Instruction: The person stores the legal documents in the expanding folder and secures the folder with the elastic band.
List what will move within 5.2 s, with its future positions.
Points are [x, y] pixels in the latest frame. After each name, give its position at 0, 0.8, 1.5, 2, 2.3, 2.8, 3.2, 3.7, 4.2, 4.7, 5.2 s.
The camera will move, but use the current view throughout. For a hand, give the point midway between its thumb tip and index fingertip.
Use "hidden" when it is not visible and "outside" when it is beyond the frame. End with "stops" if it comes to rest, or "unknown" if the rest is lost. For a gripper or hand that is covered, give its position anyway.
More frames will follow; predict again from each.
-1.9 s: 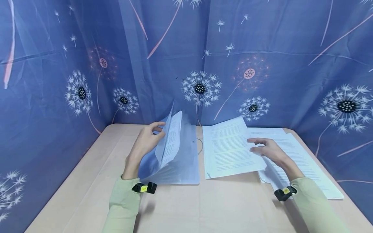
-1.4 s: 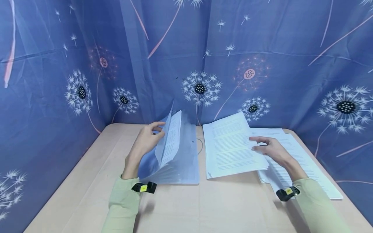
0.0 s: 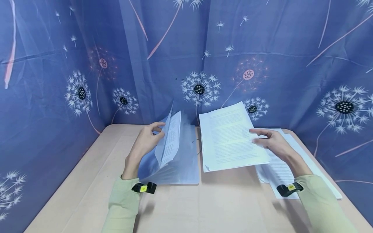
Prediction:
stapled white printed document: [230, 138] [228, 135] [223, 134] [220, 132] [216, 131] [209, 133] [205, 133] [200, 134] [196, 135] [193, 137] [190, 138]
right hand: [253, 135] [251, 131] [246, 129] [243, 127] [238, 126] [232, 127] [227, 127] [221, 128] [217, 129] [210, 131] [204, 132]

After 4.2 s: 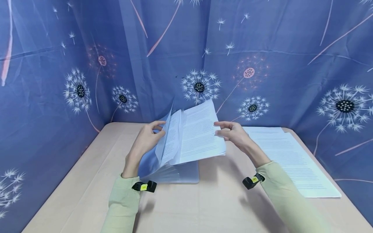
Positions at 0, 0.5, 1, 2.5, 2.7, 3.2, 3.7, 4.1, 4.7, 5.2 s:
stapled white printed document: [196, 134] [193, 136] [190, 137] [186, 139] [185, 140] stops
right hand: [217, 128] [210, 129] [204, 130] [192, 133] [191, 134] [186, 137] [184, 139] [185, 139] [193, 139] [204, 139]

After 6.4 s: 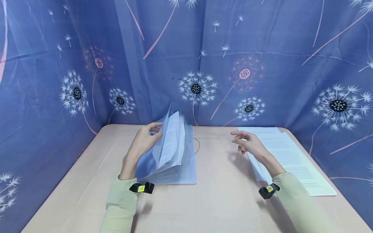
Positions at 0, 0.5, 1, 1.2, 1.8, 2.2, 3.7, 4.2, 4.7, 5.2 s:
right hand: [234, 137] [248, 136] [256, 137] [260, 137] [272, 141] [277, 144] [305, 155] [309, 159] stops

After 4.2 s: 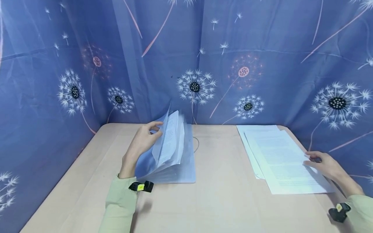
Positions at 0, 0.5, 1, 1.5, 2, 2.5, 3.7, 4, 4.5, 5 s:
stapled white printed document: [286, 161] [284, 160] [284, 160] [283, 155] [283, 152] [281, 146] [279, 132] [279, 130] [276, 125] [261, 125]
stapled white printed document: [248, 151] [248, 151] [248, 151] [248, 151] [248, 151] [249, 157] [267, 174] [268, 174] [265, 166] [265, 166]
right hand: [308, 157] [309, 156] [306, 156] [308, 150] [308, 147] [307, 142] [308, 127] [307, 124] [304, 121] [289, 119]

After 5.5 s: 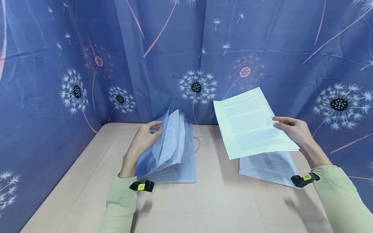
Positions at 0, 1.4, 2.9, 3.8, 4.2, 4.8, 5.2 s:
stapled white printed document: [251, 124] [223, 132] [214, 134] [203, 135] [200, 136] [199, 134] [196, 137]
right hand: [276, 120] [247, 124] [235, 129] [222, 130] [219, 133] [218, 130] [210, 132]

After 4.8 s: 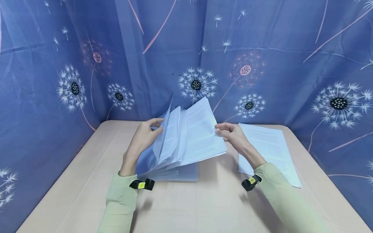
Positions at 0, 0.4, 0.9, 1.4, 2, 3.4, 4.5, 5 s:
stapled white printed document: [199, 133] [195, 135] [193, 137] [191, 138] [188, 139] stops
right hand: [217, 129] [210, 131] [204, 134] [199, 136] [194, 139] [204, 139] [235, 139] [249, 140]

